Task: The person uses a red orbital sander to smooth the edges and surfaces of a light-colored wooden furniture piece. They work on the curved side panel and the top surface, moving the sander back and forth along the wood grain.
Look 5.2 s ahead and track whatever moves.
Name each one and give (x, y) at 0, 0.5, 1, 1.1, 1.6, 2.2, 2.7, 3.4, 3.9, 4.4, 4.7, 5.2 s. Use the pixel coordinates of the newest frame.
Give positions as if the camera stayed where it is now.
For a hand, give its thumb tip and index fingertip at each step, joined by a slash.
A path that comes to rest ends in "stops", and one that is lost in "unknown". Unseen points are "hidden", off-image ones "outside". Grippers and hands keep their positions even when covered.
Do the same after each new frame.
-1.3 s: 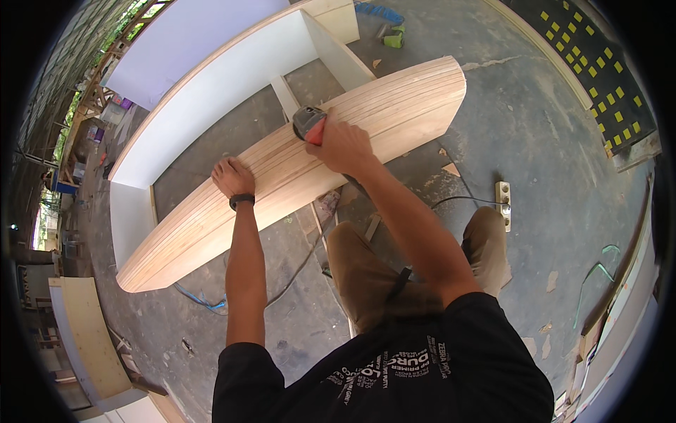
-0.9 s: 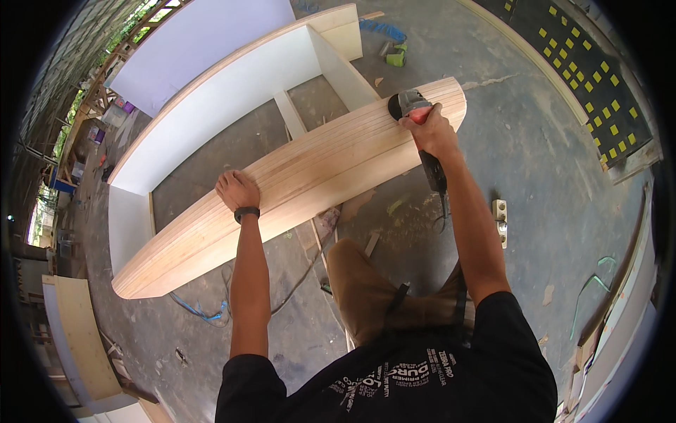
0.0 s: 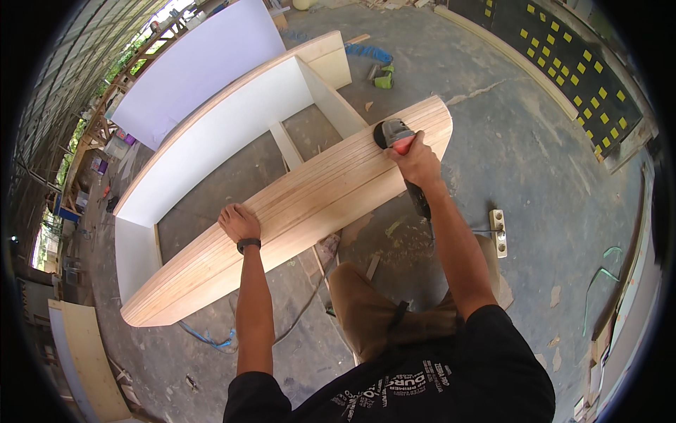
red and gray power sander: (401, 142) (301, 205) (399, 145) (398, 146) (301, 204) (379, 159) (333, 196) (344, 185) (374, 168) (373, 166) (298, 218) (405, 158)
right hand: (387, 151)/(416, 142) (299, 222)/(316, 193) (386, 156)/(414, 147) (385, 156)/(414, 148) (298, 222)/(316, 200) (365, 173)/(394, 161) (326, 211)/(349, 188) (335, 203)/(358, 183) (363, 183)/(389, 169) (361, 180)/(388, 169) (301, 237)/(316, 208) (392, 169)/(416, 162)

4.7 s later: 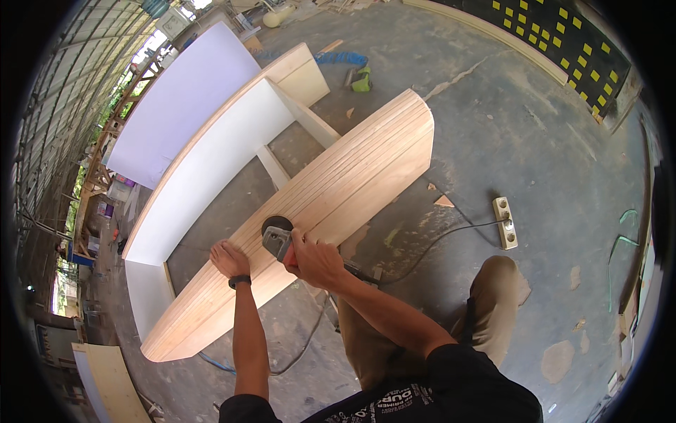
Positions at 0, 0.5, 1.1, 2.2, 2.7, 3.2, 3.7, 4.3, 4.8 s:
red and gray power sander: (284, 246) (385, 165) (297, 242) (327, 241) (368, 205) (334, 227) (380, 189) (362, 203) (347, 214)
right hand: (291, 264)/(300, 233) (372, 179)/(398, 166) (301, 260)/(313, 230) (323, 255)/(337, 226) (352, 217)/(376, 197) (328, 246)/(346, 216) (365, 200)/(388, 184) (351, 219)/(374, 195) (340, 233)/(359, 205)

